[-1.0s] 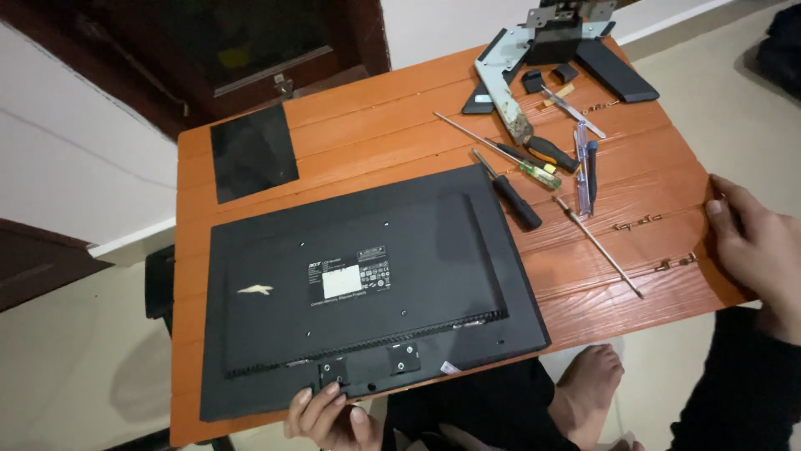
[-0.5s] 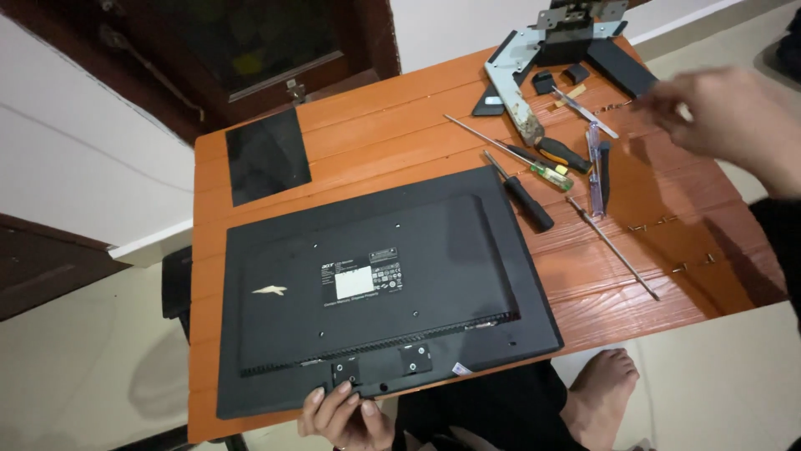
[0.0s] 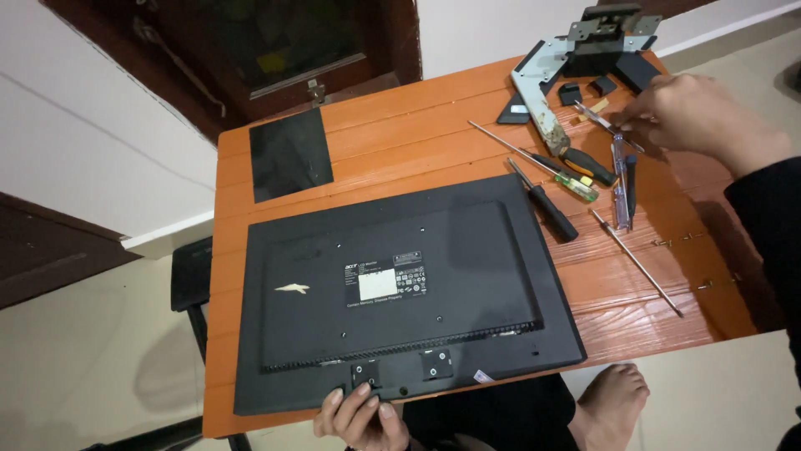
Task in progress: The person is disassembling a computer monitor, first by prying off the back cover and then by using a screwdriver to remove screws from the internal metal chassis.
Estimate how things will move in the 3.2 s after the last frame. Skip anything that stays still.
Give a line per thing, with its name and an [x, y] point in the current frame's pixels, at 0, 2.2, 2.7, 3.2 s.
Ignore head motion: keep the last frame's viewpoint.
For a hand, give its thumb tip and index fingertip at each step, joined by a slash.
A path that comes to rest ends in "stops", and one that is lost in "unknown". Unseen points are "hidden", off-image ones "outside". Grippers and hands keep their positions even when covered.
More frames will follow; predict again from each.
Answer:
left hand: [383, 404]/[377, 402] [381, 403]/[377, 399] [392, 392]/[386, 385] [386, 403]/[381, 401]

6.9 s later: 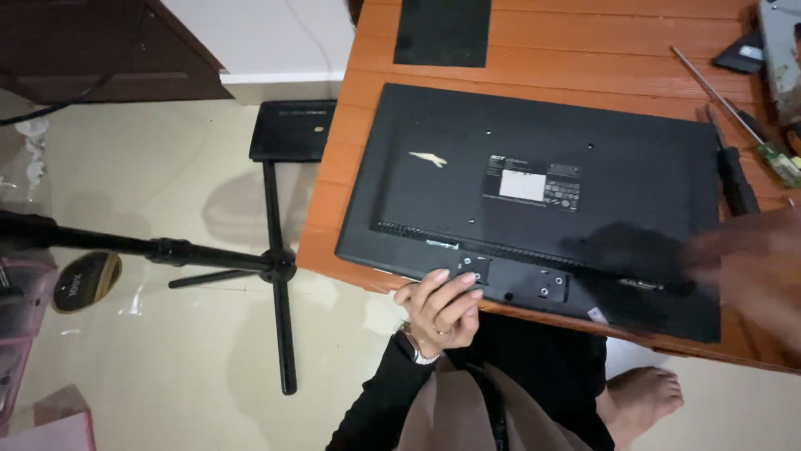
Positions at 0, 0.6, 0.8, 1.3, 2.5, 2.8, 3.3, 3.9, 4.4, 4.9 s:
small silver screw: hidden [556, 275] [556, 276] [556, 276] [561, 277] [560, 278] [571, 282] stops
left hand: [471, 308]/[480, 295] [457, 301]/[481, 295] [459, 297]/[481, 294] [463, 304]/[482, 294] [463, 304]/[482, 295] [463, 305]/[482, 294] [462, 302]/[484, 296] [473, 308]/[483, 297] stops
right hand: [657, 287]/[647, 279] [582, 300]/[560, 274] [578, 291]/[563, 276] [571, 293]/[564, 282] [588, 285]/[581, 291] [571, 290]/[586, 290] [595, 291]/[599, 277] outside outside [786, 181]/outside

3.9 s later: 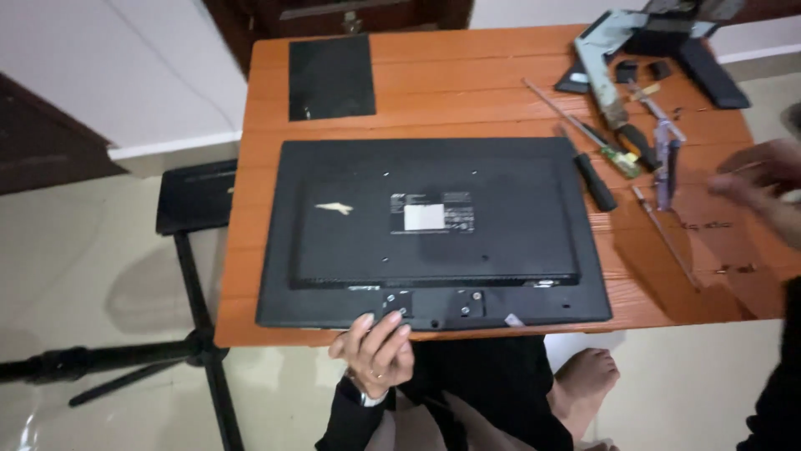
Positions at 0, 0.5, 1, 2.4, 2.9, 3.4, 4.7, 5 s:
black Acer monitor: [432, 231] [432, 231] [432, 231] [432, 231] [432, 231] [432, 231] [443, 240] [449, 223]
black-handled screwdriver: [589, 172] [589, 172] [589, 172] hidden hidden hidden [512, 231] [530, 190]
left hand: [401, 343]/[407, 330] [400, 345]/[406, 333] [395, 345]/[406, 333] [357, 362]/[392, 339] [381, 373]/[398, 346] [385, 382]/[396, 355] [495, 167]/[501, 154] [487, 145]/[492, 132]
right hand: [711, 181]/[728, 175] [656, 177]/[673, 170] [620, 175]/[637, 163] unknown

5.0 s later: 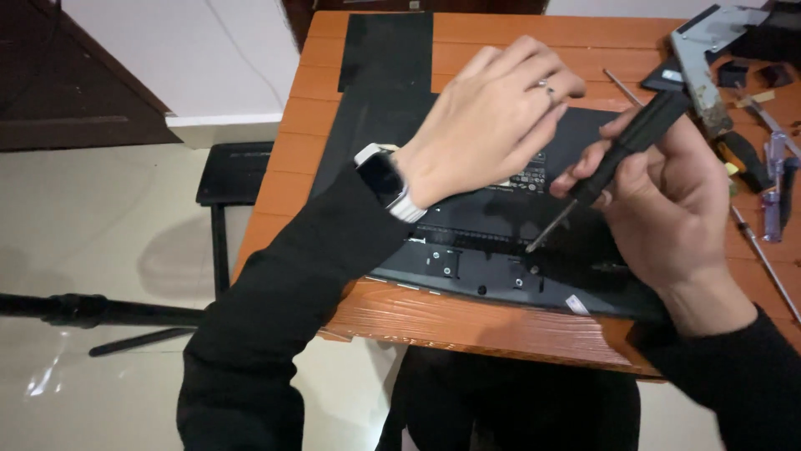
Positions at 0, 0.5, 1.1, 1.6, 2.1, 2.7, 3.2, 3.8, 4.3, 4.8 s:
black Acer monitor: [496, 207] [494, 189] stops
black-handled screwdriver: [611, 168] [611, 178] [590, 192] [593, 191] [587, 209] [584, 207] [593, 220] [585, 204] [586, 199] [572, 185]
left hand: [562, 105]/[570, 92] [519, 175]/[549, 175] [541, 204]/[555, 203] [537, 213]/[567, 177] [563, 245]/[573, 172] [556, 241]/[575, 160] [566, 247]/[582, 170] [558, 244]/[573, 166] [569, 255]/[579, 155] [562, 238]/[549, 190]
right hand: [625, 161]/[606, 136] [608, 190]/[607, 151] [590, 205]/[585, 178] [593, 204]/[586, 174] [568, 243]/[579, 187] [617, 203]/[602, 159] [594, 247]/[614, 178] [615, 204]/[618, 159] [575, 233]/[573, 168] [568, 212]/[577, 151]

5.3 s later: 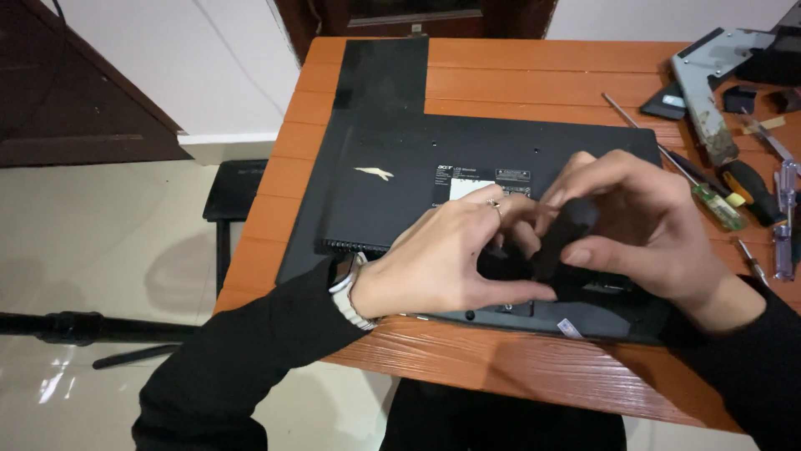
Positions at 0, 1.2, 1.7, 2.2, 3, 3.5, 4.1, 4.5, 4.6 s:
left hand: [547, 297]/[547, 231] [546, 308]/[550, 258] [546, 303]/[552, 260] [546, 282]/[531, 262] [549, 279]/[541, 251] [560, 289]/[534, 249] [548, 280]/[533, 252] [552, 290]/[538, 256] [551, 284]/[540, 256]
right hand: [566, 252]/[561, 205] [572, 273]/[553, 200] [558, 288]/[563, 238] [606, 233]/[530, 207] [589, 230]/[528, 199] [564, 267]/[536, 211] [578, 248]/[542, 229] [566, 265]/[545, 216] [565, 263]/[540, 209]

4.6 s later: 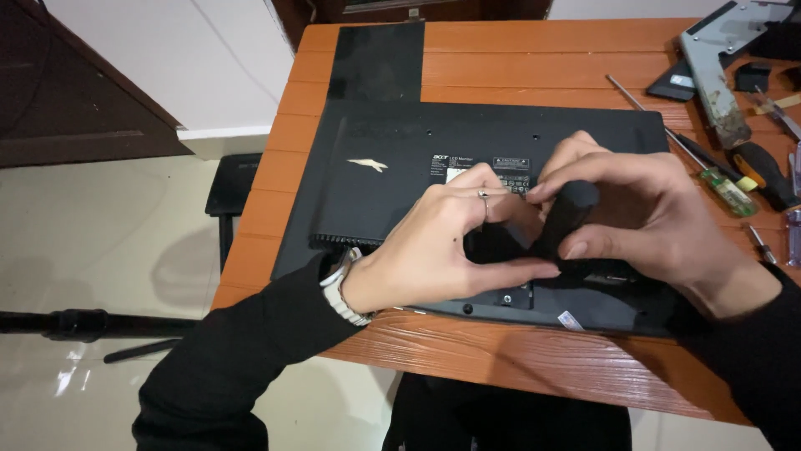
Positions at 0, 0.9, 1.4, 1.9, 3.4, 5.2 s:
black-handled screwdriver: [561, 225] [562, 232] [562, 230] [565, 239] [569, 227] [576, 214]
left hand: [549, 277]/[538, 246] [549, 278]/[531, 248] [545, 275]/[526, 249] [551, 290]/[532, 248] [545, 280]/[547, 241] [541, 275]/[556, 223]
right hand: [563, 254]/[537, 197] [566, 260]/[543, 215] [589, 231]/[545, 214] [569, 266]/[542, 227] [538, 246]/[600, 228] [571, 196]/[558, 181]

